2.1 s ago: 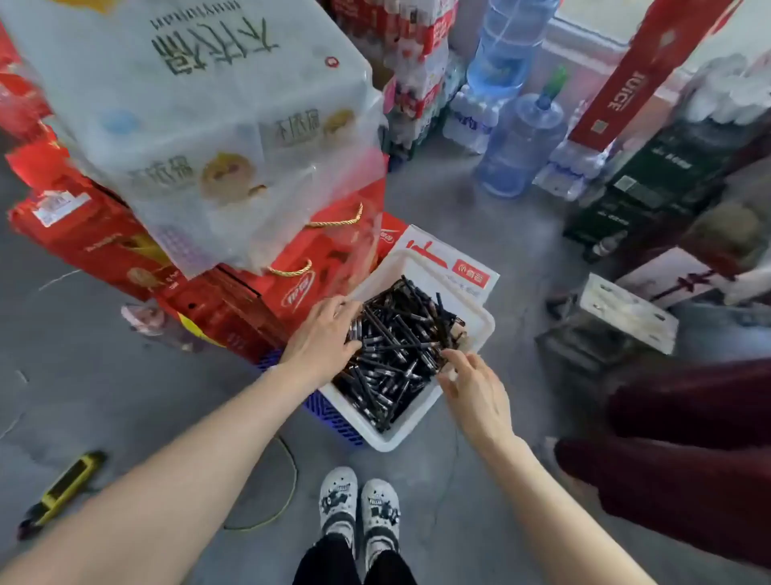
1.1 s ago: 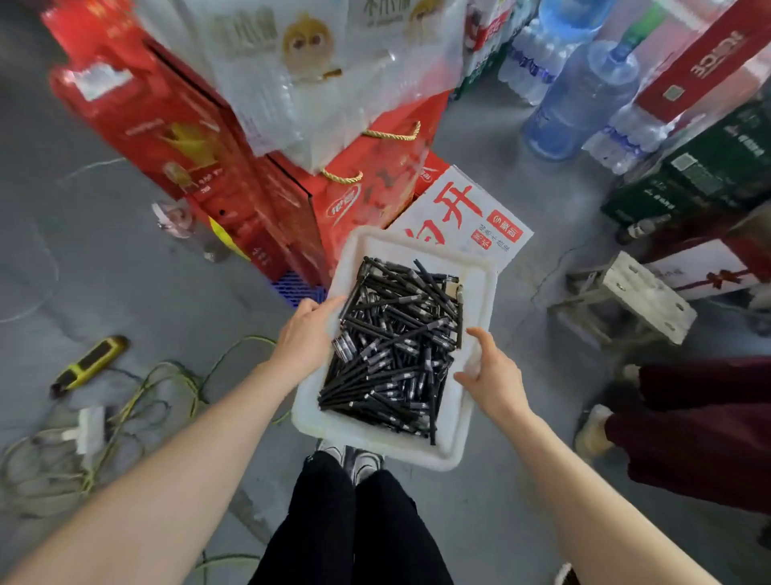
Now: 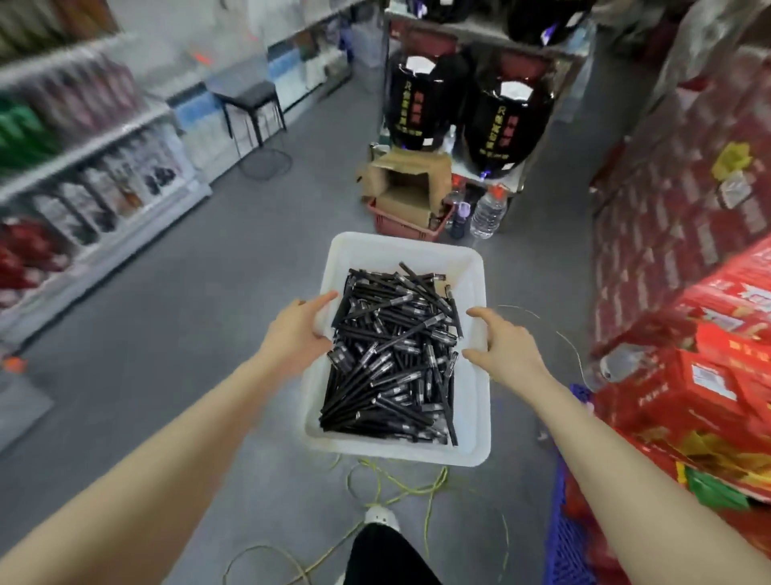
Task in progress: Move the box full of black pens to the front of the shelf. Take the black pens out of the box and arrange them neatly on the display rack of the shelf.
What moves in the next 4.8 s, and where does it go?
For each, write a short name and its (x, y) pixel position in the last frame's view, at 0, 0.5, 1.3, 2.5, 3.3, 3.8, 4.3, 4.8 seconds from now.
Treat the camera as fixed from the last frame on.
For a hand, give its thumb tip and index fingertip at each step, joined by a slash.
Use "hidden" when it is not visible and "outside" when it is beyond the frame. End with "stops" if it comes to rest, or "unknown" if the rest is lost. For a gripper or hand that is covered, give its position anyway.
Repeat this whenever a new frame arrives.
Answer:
white plastic box of black pens: (398, 350) (316, 209) (287, 66) outside outside outside outside outside
left hand: (319, 338)/(335, 289) (251, 179)/(257, 149) (244, 32)/(249, 13) outside outside outside outside outside
right hand: (466, 351)/(468, 312) (357, 178)/(357, 156) (311, 38)/(315, 26) outside outside outside outside outside

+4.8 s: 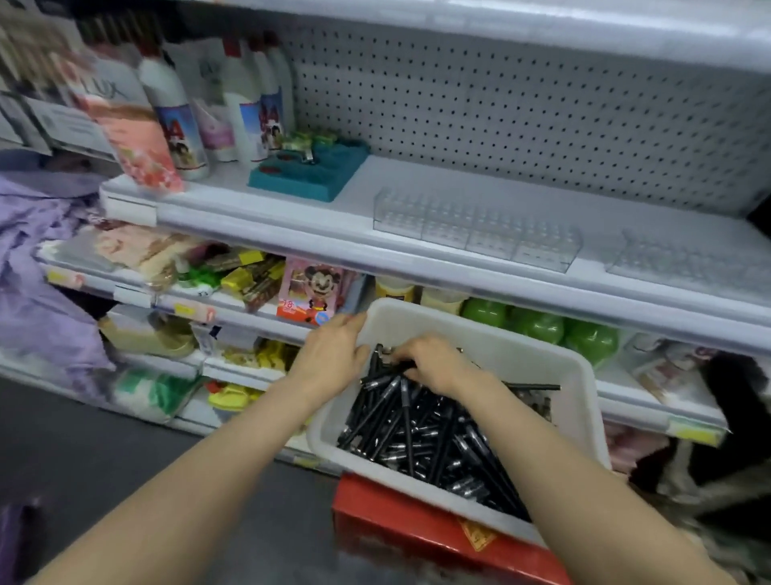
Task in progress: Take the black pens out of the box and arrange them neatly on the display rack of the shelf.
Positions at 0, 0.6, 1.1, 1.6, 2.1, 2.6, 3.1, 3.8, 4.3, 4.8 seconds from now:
black pen: hidden (451, 280) (442, 145) (397, 175) stops
black pen: hidden hidden hidden hidden hidden hidden (436, 326) (448, 145) (407, 159) (407, 173)
left hand: (365, 347)/(364, 311) (409, 292)/(409, 289) (388, 204)/(372, 162) (393, 214)/(387, 194) (381, 208)/(379, 177) (399, 334)/(415, 304) (415, 308)/(418, 301) (385, 208)/(371, 170) (390, 207)/(383, 180) (386, 208)/(379, 178)
right hand: (405, 373)/(390, 359) (454, 287)/(463, 266) (446, 142)/(443, 142) (395, 170)/(398, 175) (425, 197)/(426, 196) (437, 349)/(437, 349) (463, 350)/(463, 344) (449, 153)/(448, 156) (411, 161)/(413, 161) (412, 180)/(415, 177)

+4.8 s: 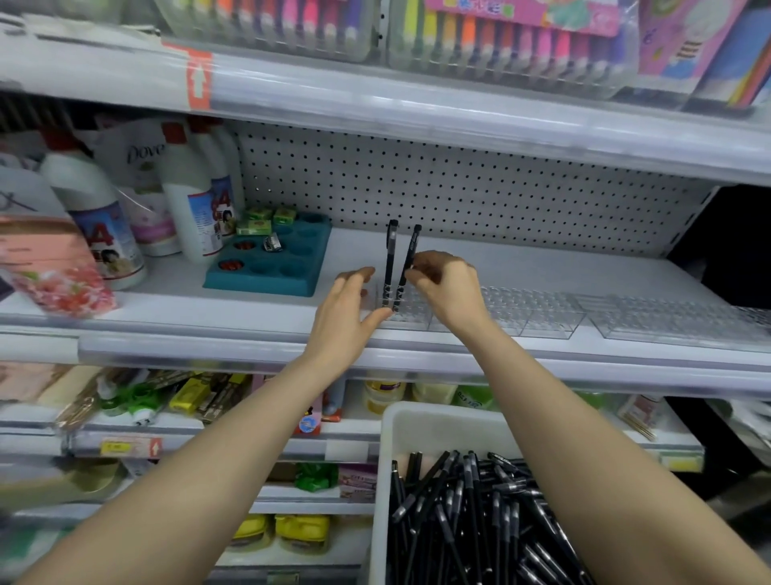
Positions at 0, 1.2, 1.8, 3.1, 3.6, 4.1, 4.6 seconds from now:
black pen: hidden (481, 488) (470, 250) (415, 260) stops
black pen: hidden hidden hidden hidden hidden (493, 462) (486, 260)
left hand: (390, 306)/(373, 271) (427, 446)/(435, 400) (403, 306)/(379, 263) (431, 365)/(437, 345) (448, 450)/(454, 409) (450, 447)/(457, 409) (408, 319)/(410, 290)
right hand: (411, 271)/(411, 264) (460, 457)/(467, 463) (477, 229)/(474, 232) (474, 319)/(467, 311) (509, 459)/(512, 465) (486, 461)/(483, 460) (497, 245)/(497, 240)

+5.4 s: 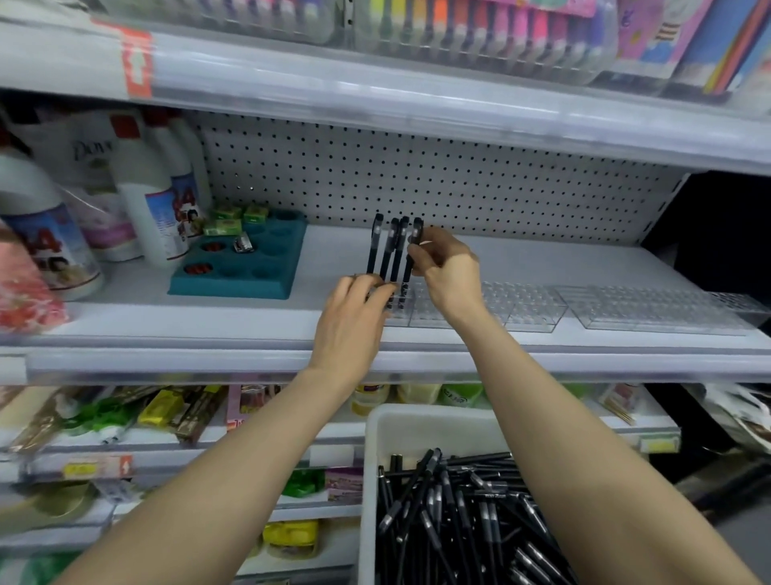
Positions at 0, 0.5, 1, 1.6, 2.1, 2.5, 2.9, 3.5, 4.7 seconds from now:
black pen: hidden hidden hidden (501, 435) (494, 300) (444, 229) (421, 257) (428, 263) (428, 263)
left hand: (381, 314)/(387, 286) (436, 399)/(448, 377) (438, 438)/(445, 401) (495, 457)/(474, 443) (438, 344)/(436, 319) (396, 311)/(399, 288) (386, 318)/(399, 289) (437, 449)/(445, 413) (404, 337)/(416, 293)
right hand: (412, 247)/(412, 241) (477, 329)/(473, 331) (485, 502)/(487, 494) (515, 413)/(522, 404) (502, 291)/(504, 285) (449, 219)/(446, 212) (423, 255)/(421, 252) (496, 409)/(489, 406) (510, 261)/(508, 263)

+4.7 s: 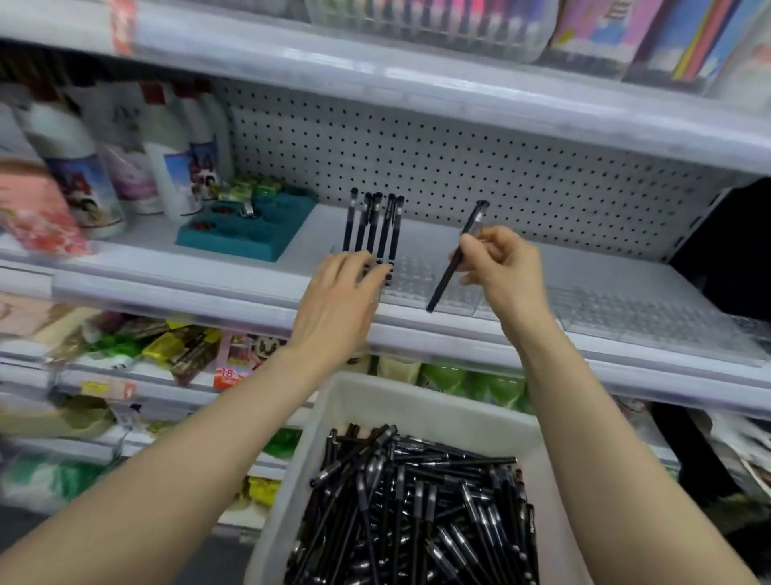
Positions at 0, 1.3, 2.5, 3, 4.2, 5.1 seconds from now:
black pen: (458, 256) (409, 240) stops
black pen: hidden hidden (463, 433) (434, 309) (418, 242) (418, 242)
left hand: (365, 305)/(379, 264) (373, 365)/(388, 336) (380, 399)/(401, 371) (429, 345)/(414, 354) (363, 300)/(381, 261) (346, 402)/(377, 363)
right hand: (467, 240)/(465, 243) (437, 369)/(430, 367) (452, 377)/(445, 378) (434, 321)/(435, 313) (428, 249)/(432, 234) (373, 469)/(387, 467)

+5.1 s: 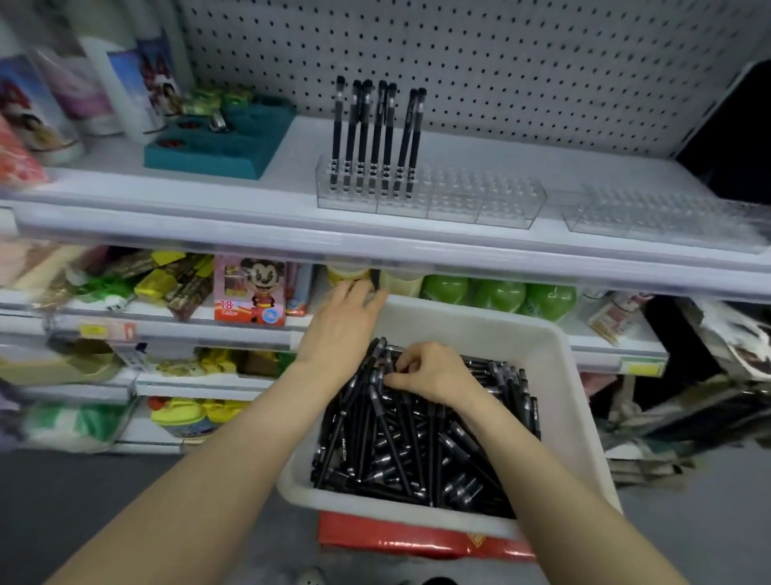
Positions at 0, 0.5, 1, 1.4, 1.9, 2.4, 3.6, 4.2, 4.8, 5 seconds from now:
black pen: hidden (441, 265) (459, 103) (431, 145) stops
black pen: hidden hidden hidden hidden hidden hidden (506, 119) (444, 142) stops
left hand: (352, 318)/(380, 279) (365, 261)/(388, 222) (376, 213)/(396, 175) (370, 218)/(397, 174) (371, 282)/(383, 260) (354, 326)/(386, 289) (393, 206)/(407, 168) (397, 205)/(404, 175) (393, 273)/(398, 258) (392, 315)/(395, 297)
right hand: (385, 379)/(397, 376) (438, 246)/(446, 247) (459, 103)/(461, 97) (430, 147)/(432, 146) (445, 223)/(442, 212) (413, 365)/(417, 359) (506, 117)/(509, 114) (446, 142)/(447, 142) (454, 210)/(453, 201) (421, 306)/(420, 306)

